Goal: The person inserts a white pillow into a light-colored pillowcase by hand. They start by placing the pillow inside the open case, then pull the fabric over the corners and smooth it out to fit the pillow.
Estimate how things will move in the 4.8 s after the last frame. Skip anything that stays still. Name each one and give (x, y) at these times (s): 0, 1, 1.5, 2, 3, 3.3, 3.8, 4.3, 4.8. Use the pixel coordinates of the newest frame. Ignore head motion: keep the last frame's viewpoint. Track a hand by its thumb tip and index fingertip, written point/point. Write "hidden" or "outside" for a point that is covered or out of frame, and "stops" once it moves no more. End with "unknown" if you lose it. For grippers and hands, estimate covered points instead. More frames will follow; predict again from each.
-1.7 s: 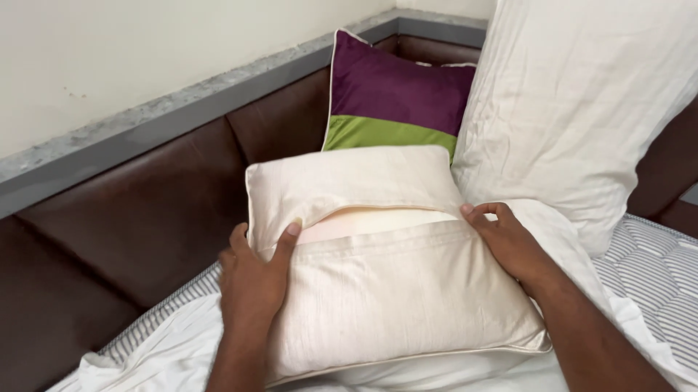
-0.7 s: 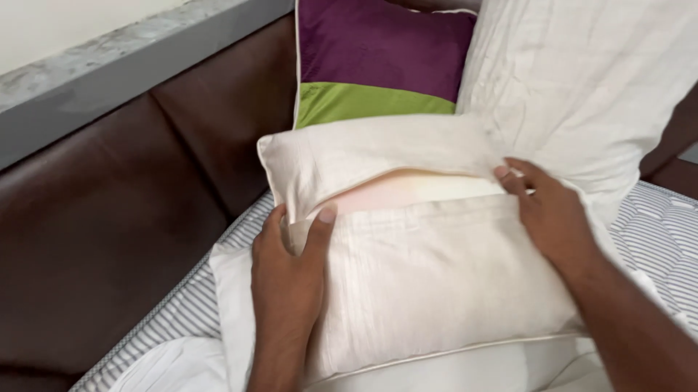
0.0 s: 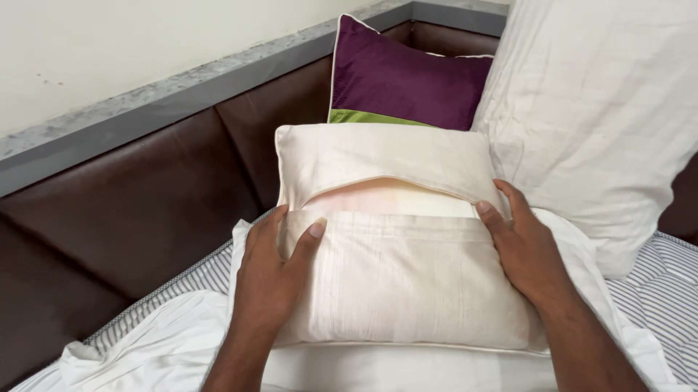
white pillow with pink patch: (387, 200) (386, 193) (389, 195) (390, 203) (392, 205) (394, 204) (395, 209) stops
left hand: (318, 220)/(280, 210) (373, 294)/(325, 210) (369, 274)/(332, 217) (366, 268)/(331, 228) (397, 347)/(371, 225) (393, 337)/(369, 224) (395, 331)/(376, 237) (392, 324)/(374, 256) (385, 300)/(342, 248)
right hand: (482, 203)/(497, 188) (442, 234)/(448, 214) (433, 236)/(447, 214) (430, 242)/(448, 220) (396, 308)/(404, 221) (393, 323)/(401, 226) (394, 316)/(400, 237) (395, 303)/(397, 256) (412, 290)/(407, 265)

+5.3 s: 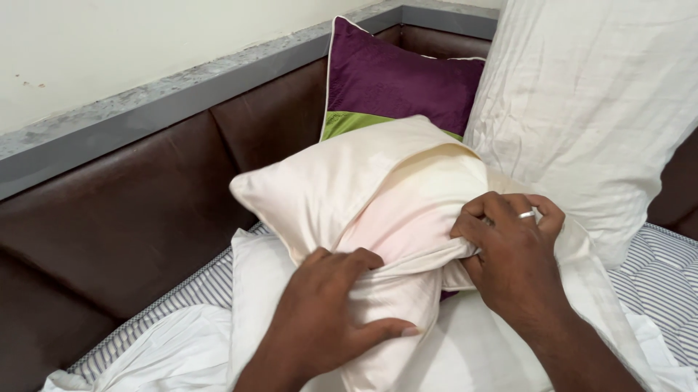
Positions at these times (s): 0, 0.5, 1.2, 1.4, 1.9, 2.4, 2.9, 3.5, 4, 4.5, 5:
cream satin pillowcase: (376, 212) (365, 207) (364, 205) (365, 206) (365, 199) (366, 199) stops
left hand: (410, 333)/(377, 262) outside/(400, 255) (392, 352)/(402, 255) (388, 345)/(399, 259) (390, 334)/(399, 264) (383, 327)/(391, 254) (388, 334)/(398, 257) (412, 313)/(351, 223) (363, 250)/(367, 267) (371, 258)/(380, 288) (379, 261)/(387, 274)
right hand: (459, 259)/(453, 237) (471, 245)/(465, 226) (458, 263)/(435, 237) (452, 281)/(426, 250) (423, 327)/(414, 272) (412, 351)/(399, 281) (411, 346)/(405, 293) (414, 291)/(401, 262) (415, 290)/(402, 262) (420, 301)/(403, 256) (416, 323)/(409, 254)

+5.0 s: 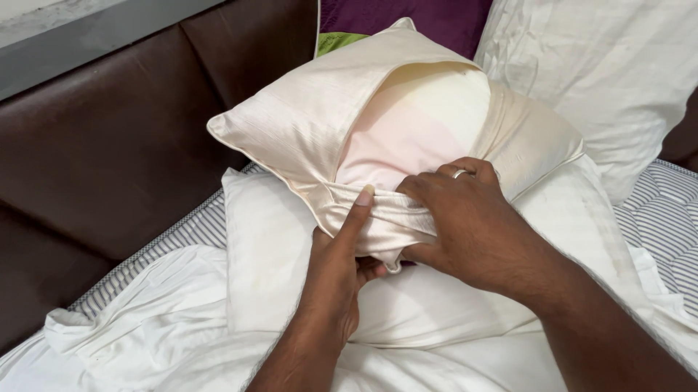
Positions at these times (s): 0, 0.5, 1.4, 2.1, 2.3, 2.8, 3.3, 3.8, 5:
white pillow with pink patch: (414, 128) (423, 142) (423, 140) (421, 146) (421, 146) (421, 151) (422, 157) (408, 172) (403, 165)
left hand: (366, 193)/(374, 210) (388, 213)/(358, 203) (377, 224)/(355, 204) (381, 238)/(358, 209) (379, 236)/(360, 207) (379, 232)/(346, 198) (387, 246)/(331, 205) (381, 224)/(335, 204) (372, 245)/(390, 222)
right hand: (404, 258)/(399, 188) (404, 279)/(383, 235) (402, 206)/(390, 208) (384, 249)/(385, 173) (381, 249)/(387, 172) (403, 208)/(400, 197) (410, 180)/(396, 178) (402, 224)/(395, 184) (451, 159)/(455, 154)

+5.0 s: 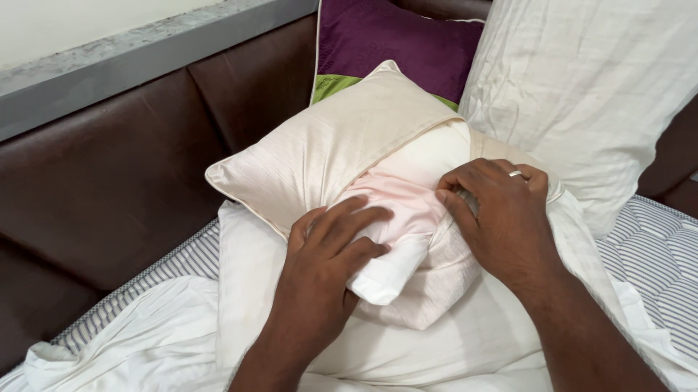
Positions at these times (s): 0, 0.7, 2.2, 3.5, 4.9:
cream satin pillowcase: (360, 155) (376, 148) (405, 147) (397, 144) (397, 144)
white pillow with pink patch: (398, 201) (377, 184) (355, 193) (348, 195) (331, 176)
left hand: (368, 277)/(385, 256) (307, 226)/(318, 202) (274, 232)/(325, 241) (370, 226)/(371, 279) (334, 213)/(323, 234)
right hand: (443, 196)/(447, 192) (401, 220)/(420, 222) (380, 266)/(396, 252) (421, 226)/(431, 210) (398, 260)/(396, 235)

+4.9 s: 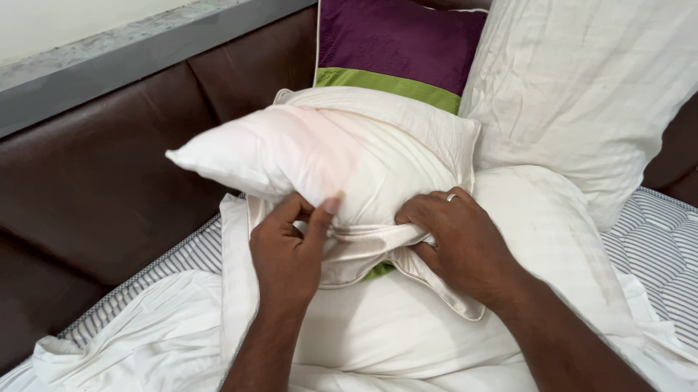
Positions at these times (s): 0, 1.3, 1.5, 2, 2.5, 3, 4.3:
cream satin pillowcase: (398, 133) (394, 131) (387, 130) (393, 129) (393, 129) (394, 122) (349, 135)
white pillow with pink patch: (333, 166) (334, 184) (330, 186) (334, 185) (328, 183) (332, 179) (394, 252)
left hand: (335, 202)/(325, 224) (365, 216)/(348, 270) (345, 206)/(336, 262) (321, 197)/(346, 223) (322, 194)/(354, 241) (312, 191)/(292, 223) (284, 225)/(284, 247)
right hand: (400, 249)/(398, 225) (403, 264)/(392, 234) (405, 283)/(390, 239) (419, 304)/(406, 275) (406, 316)/(409, 277) (416, 295)/(405, 257) (511, 212)/(497, 183)

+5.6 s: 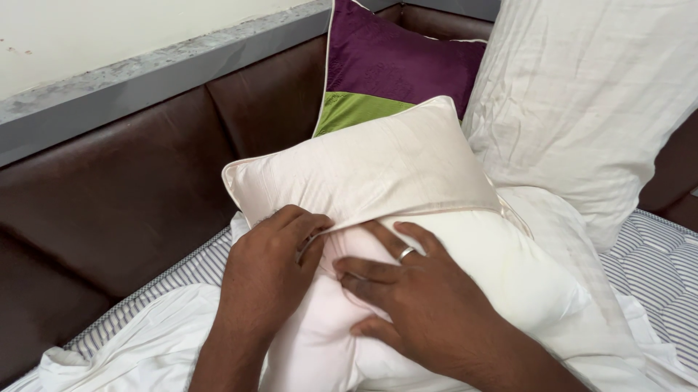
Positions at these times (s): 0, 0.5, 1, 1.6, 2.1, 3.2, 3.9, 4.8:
cream satin pillowcase: (365, 172) (358, 167) (359, 174) (360, 169) (357, 174) (360, 171) (374, 187) (376, 185)
white pillow with pink patch: (420, 278) (417, 275) (413, 276) (417, 276) (422, 278) (397, 281) (418, 298) (420, 292)
left hand: (323, 245)/(325, 223) (306, 222)/(305, 212) (237, 206)/(245, 199) (251, 224)/(285, 239) (247, 212)/(277, 228) (348, 202)/(331, 181) (444, 207)/(447, 196) (476, 209)/(484, 186)
right hand: (346, 345)/(336, 276) (368, 343)/(365, 323) (351, 312)/(348, 302) (311, 361)/(286, 324) outside/(323, 361) (431, 244)/(434, 195) (452, 239)/(468, 202) (482, 221)/(489, 231)

